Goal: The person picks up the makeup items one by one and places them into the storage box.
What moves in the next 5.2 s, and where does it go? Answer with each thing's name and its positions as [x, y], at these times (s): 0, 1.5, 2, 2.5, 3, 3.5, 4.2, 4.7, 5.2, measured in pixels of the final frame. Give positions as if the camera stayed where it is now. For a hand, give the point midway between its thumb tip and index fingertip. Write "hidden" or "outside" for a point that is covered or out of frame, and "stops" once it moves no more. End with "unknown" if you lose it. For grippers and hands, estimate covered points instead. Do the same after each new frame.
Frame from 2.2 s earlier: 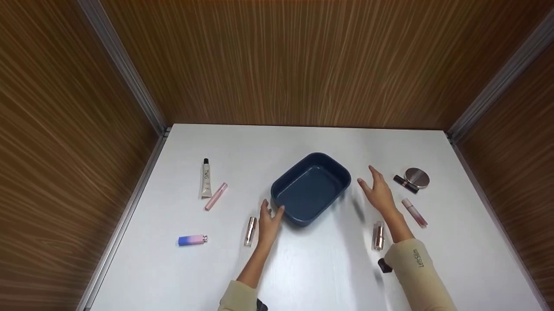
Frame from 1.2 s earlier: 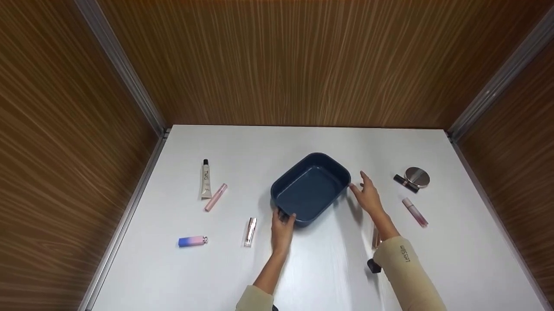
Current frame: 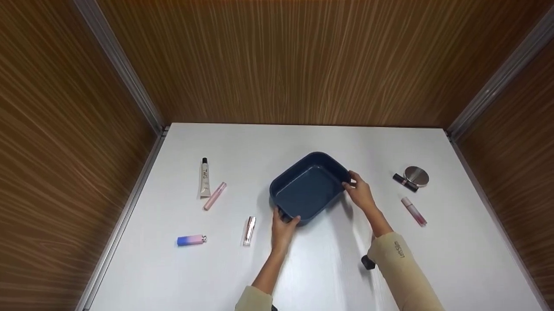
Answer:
left hand: [292, 209] [288, 209] [285, 207] [283, 207] [281, 206] [283, 207] [282, 207] stops
right hand: [351, 175] [351, 178] [353, 183] [353, 189] [353, 191] [354, 188] [355, 193] [355, 198] [355, 201]

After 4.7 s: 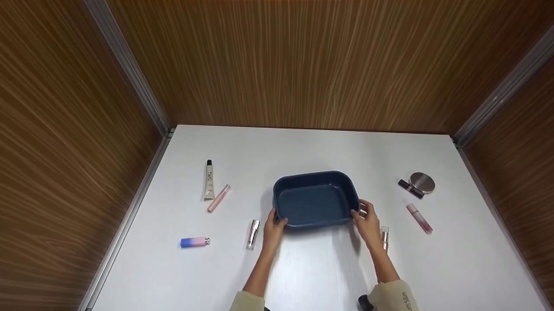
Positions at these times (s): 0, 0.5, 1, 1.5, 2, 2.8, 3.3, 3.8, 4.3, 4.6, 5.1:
left hand: [284, 211] [282, 210] [282, 210] [282, 210] [284, 208] [285, 211] [287, 209] [286, 212] [287, 212] [288, 211] [296, 202]
right hand: [360, 203] [360, 206] [361, 206] [362, 209] [363, 211] [366, 213] stops

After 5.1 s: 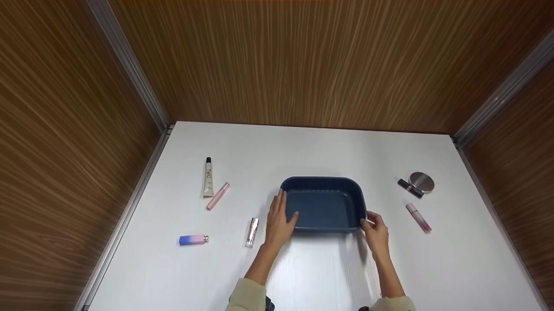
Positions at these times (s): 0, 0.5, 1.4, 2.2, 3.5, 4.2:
right hand: [368, 213] [368, 213] [376, 211] [385, 219] [388, 235] [387, 235]

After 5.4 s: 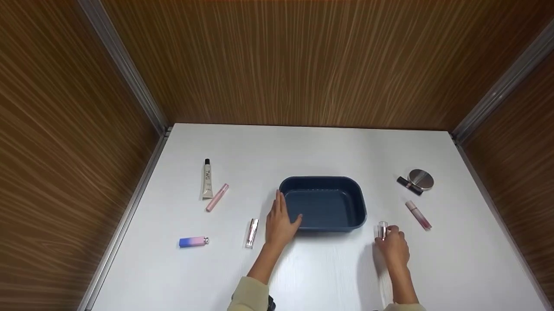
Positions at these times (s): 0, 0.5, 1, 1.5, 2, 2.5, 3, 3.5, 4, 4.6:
rose gold metallic lipstick: [383, 235] [384, 233] [386, 230] [387, 227] [387, 224] [387, 223] [384, 221] [382, 220] [376, 215] [371, 210]
right hand: [389, 232] [390, 230] [391, 227] [392, 224] [393, 221] [392, 220] [389, 219] [386, 217] [382, 212] [375, 207]

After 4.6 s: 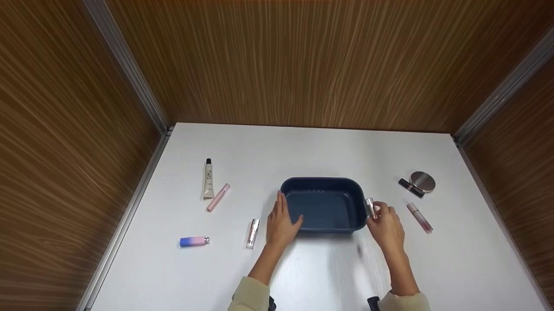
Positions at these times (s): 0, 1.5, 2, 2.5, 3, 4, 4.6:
rose gold metallic lipstick: [372, 212] [348, 206] [344, 206] [342, 208] [340, 209] [336, 217] [336, 217]
right hand: [377, 209] [353, 204] [350, 205] [346, 206] [344, 207] [347, 209] [352, 204]

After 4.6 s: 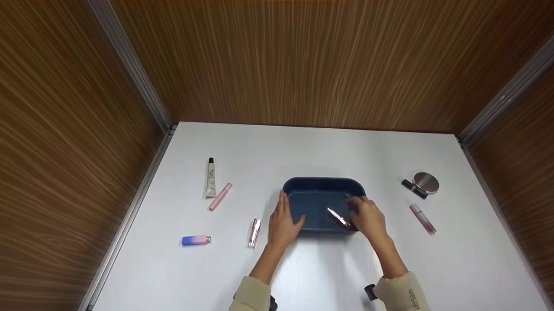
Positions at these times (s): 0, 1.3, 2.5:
right hand: [354, 205] [387, 194] [415, 197]

